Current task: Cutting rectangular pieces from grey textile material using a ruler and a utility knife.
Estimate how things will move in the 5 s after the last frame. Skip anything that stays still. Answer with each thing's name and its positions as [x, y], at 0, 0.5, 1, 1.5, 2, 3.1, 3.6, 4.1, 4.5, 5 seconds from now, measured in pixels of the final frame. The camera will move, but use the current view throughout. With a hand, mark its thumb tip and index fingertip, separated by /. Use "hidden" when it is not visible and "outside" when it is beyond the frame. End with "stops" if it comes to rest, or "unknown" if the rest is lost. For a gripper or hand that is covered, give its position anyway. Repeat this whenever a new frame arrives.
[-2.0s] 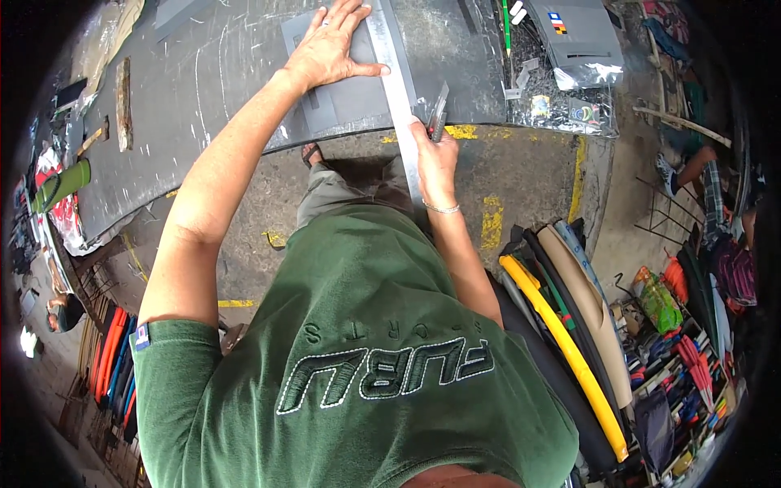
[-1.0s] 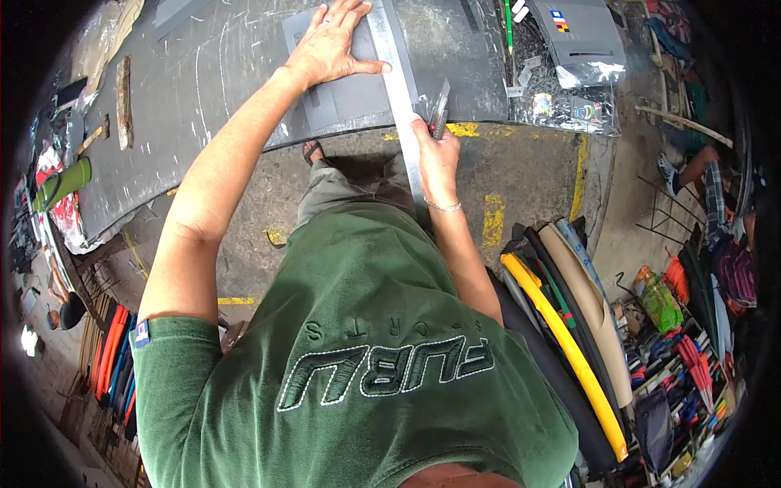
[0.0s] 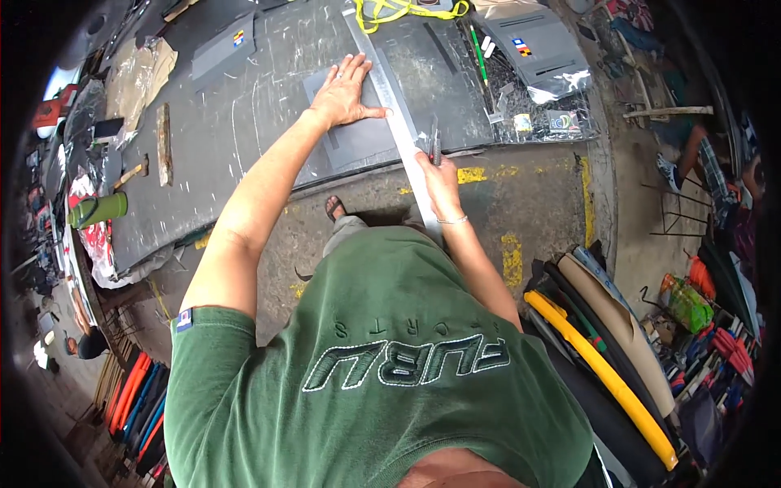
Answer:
grey utility knife: [436, 146] [462, 98] [467, 80] [467, 80] [467, 80] [467, 80] [467, 80] [467, 80] [467, 80] [488, 103]
yellow measuring tape: [397, 10] [397, 10] [397, 6] [414, 45] [432, 96] [440, 100] [431, 98] [432, 87] [428, 61] [437, 74]
left hand: [392, 116]/[372, 59] [395, 120]/[376, 74] [397, 121]/[381, 84] [394, 118]/[378, 78] [395, 114]/[379, 74] [388, 116]/[376, 77] [377, 113]/[364, 76] [390, 115]/[375, 76] [394, 117]/[378, 74] [391, 119]/[373, 69]
right hand: [420, 152]/[420, 158] [458, 110]/[474, 99] [402, 27]/[412, 27] outside [435, 137]/[429, 133] [435, 136]/[436, 129] [426, 135]/[428, 129] [437, 111]/[440, 103] [464, 64]/[471, 52] [498, 123]/[506, 112]

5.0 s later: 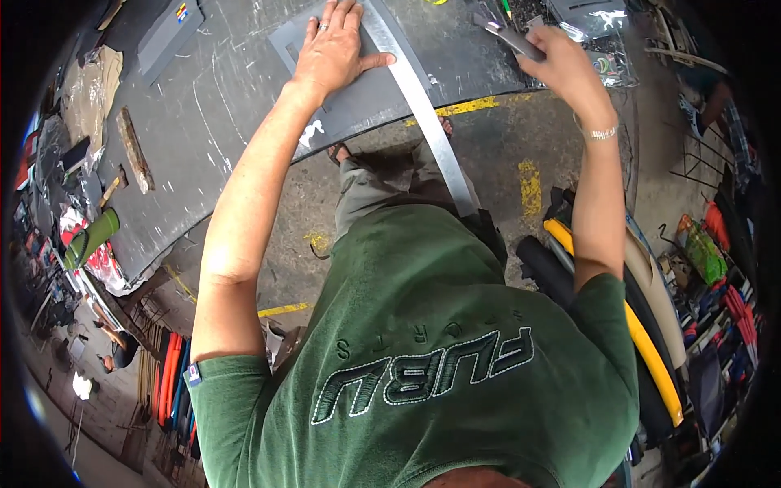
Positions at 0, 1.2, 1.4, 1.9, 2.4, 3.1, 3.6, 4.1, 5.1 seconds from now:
grey utility knife: [512, 40] [447, 103] [447, 103] [446, 102] [448, 102] [448, 98] [445, 109] [384, 23] [376, 23]
right hand: [522, 59]/[530, 46] [432, 110]/[431, 117] [432, 111]/[432, 120] [433, 110]/[434, 125] [434, 109]/[435, 125] [434, 108]/[440, 124] [437, 117]/[444, 120] [408, 48]/[405, 13] unknown

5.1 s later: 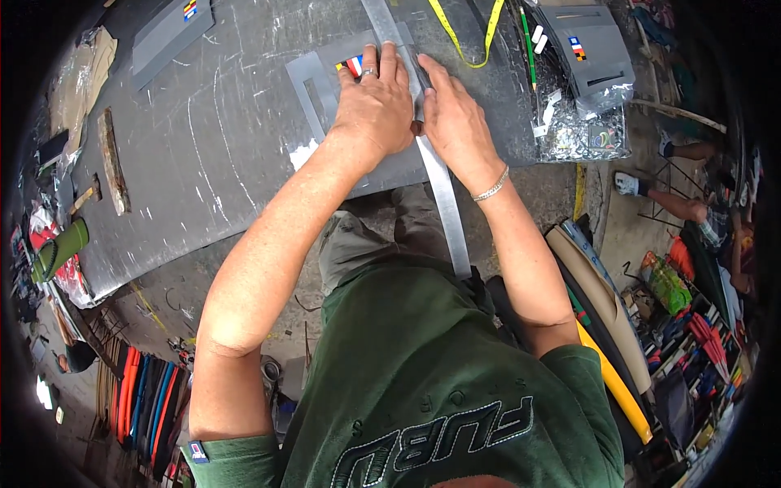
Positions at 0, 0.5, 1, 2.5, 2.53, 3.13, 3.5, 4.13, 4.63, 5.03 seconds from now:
long metal ruler: [426, 142] [429, 146] [429, 145] [420, 137] [410, 140] [428, 142] [428, 142] [427, 142] [431, 144] [421, 129]
grey utility knife: [424, 79] [422, 77] [439, 121] [435, 98] [418, 95] [434, 106] [434, 107] [433, 113] [431, 96] [494, 148]
left hand: [415, 120]/[397, 57] [417, 115]/[400, 55] [431, 115]/[409, 48] [393, 112]/[368, 50] [398, 111]/[372, 47] [418, 125]/[396, 51] [415, 124]/[393, 62] [413, 125]/[389, 81] [420, 117]/[392, 74] [421, 119]/[399, 49]

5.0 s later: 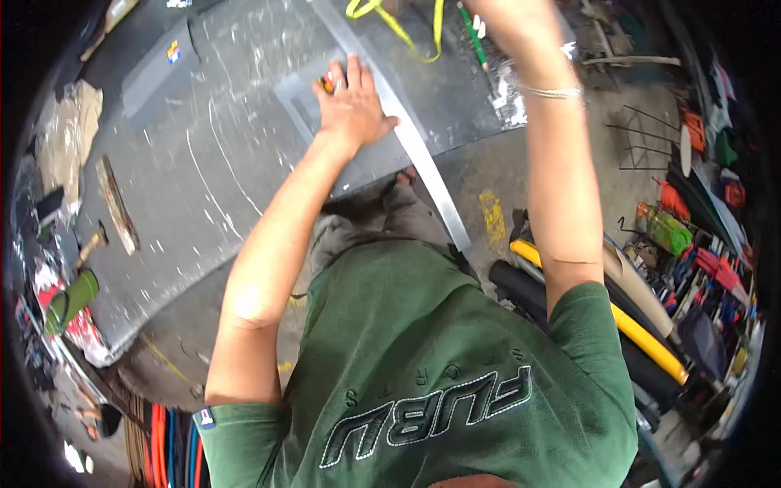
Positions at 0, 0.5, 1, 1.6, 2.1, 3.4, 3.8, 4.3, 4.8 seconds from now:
long metal ruler: [403, 127] [403, 104] [378, 63] [497, 71] [445, 76] [371, 122] [378, 128] [368, 113] [348, 103]
grey utility knife: [468, 128] [552, 189] [462, 170] [512, 178] [494, 195] [429, 186] [444, 133] [438, 104] [438, 104]
grey textile piece with flag patch: [351, 129] [350, 112] [359, 111] [403, 91] stops
green pencil: [472, 34] [472, 34] [472, 34] [472, 34] [472, 34] [472, 34] [472, 34] [485, 33] [491, 62]
left hand: [401, 119]/[372, 61] [365, 76]/[353, 47] [344, 76]/[326, 47] [339, 139]/[355, 144] [308, 145]/[275, 99] [359, 108]/[332, 67] [375, 118]/[347, 70] [379, 131]/[371, 92] [375, 131]/[362, 99]
right hand: outside [540, 190]/[546, 176] [448, 167]/[465, 166] [501, 164]/[493, 175] [481, 183]/[487, 202] [416, 178]/[435, 188] [439, 150]/[454, 129] [505, 62]/[515, 59] [496, 69]/[502, 69]

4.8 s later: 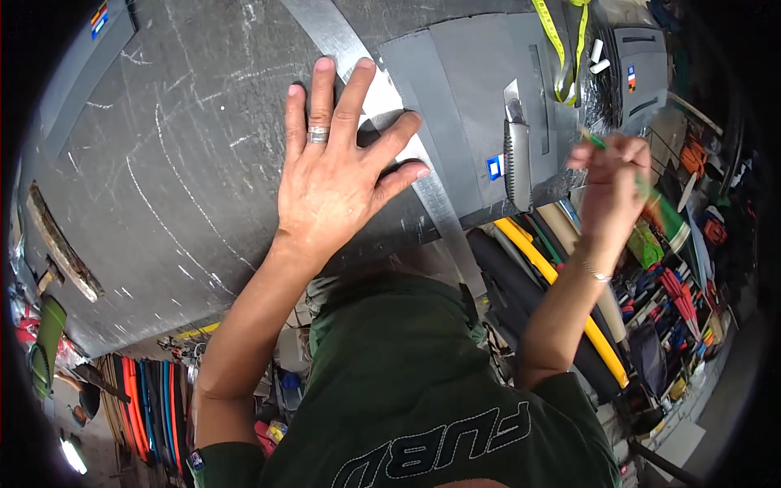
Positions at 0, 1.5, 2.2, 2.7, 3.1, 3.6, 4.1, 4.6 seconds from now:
long metal ruler: [397, 128] [439, 212] [425, 184] [419, 173] [412, 164] [412, 155] [410, 146] [421, 152]
grey utility knife: [517, 151] [517, 151] [517, 151] [517, 151] [507, 143] [506, 226] [469, 246] [472, 207]
green pencil: [627, 173] [595, 220] [513, 220] [623, 160] [593, 105] stops
left hand: [426, 172]/[417, 118] [433, 231]/[430, 149] unknown
right hand: [607, 144]/[612, 145] [586, 189]/[583, 176] [471, 191]/[484, 186] [594, 164]/[582, 149] [538, 156]/[564, 113] [500, 227]/[511, 214] [461, 246]/[466, 236] [453, 212]/[452, 214]

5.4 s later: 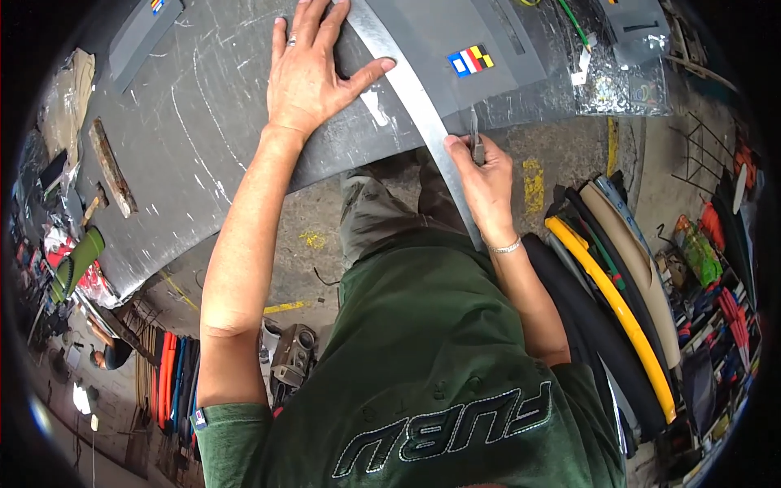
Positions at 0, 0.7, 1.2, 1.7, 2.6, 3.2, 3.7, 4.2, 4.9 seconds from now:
grey utility knife: [477, 144] [482, 142] [483, 143] [483, 144] [487, 156] [486, 159] [484, 154] [473, 131] [471, 127]

